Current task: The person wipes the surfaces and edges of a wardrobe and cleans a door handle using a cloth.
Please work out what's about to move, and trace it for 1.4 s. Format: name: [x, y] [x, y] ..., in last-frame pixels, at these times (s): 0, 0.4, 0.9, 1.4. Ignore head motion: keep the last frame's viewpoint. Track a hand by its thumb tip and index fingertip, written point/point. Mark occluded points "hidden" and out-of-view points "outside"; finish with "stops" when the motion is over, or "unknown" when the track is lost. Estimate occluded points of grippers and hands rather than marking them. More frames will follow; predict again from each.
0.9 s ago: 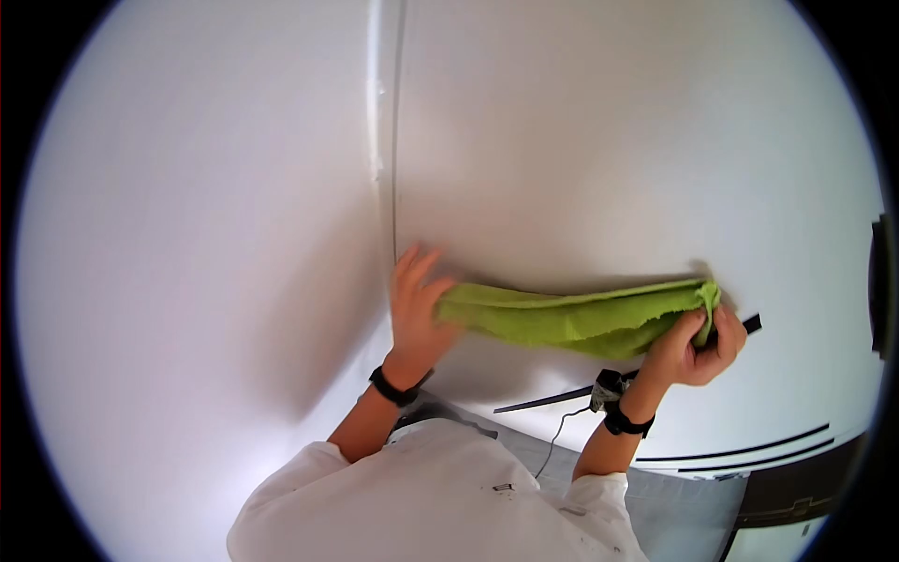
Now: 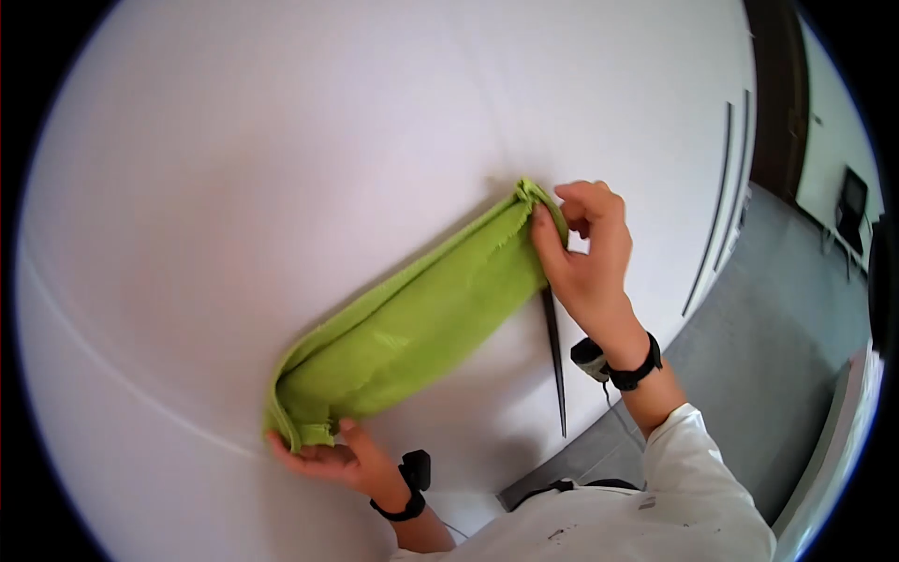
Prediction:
green cloth: [414, 318] [488, 246] [562, 228] [671, 145]
left hand: [340, 414]/[266, 420] [482, 301]/[445, 250] [573, 223]/[558, 190] [668, 122]/[663, 99]
right hand: [538, 210]/[556, 189] [591, 202]/[599, 196] [601, 262]/[607, 257] [691, 208]/[695, 203]

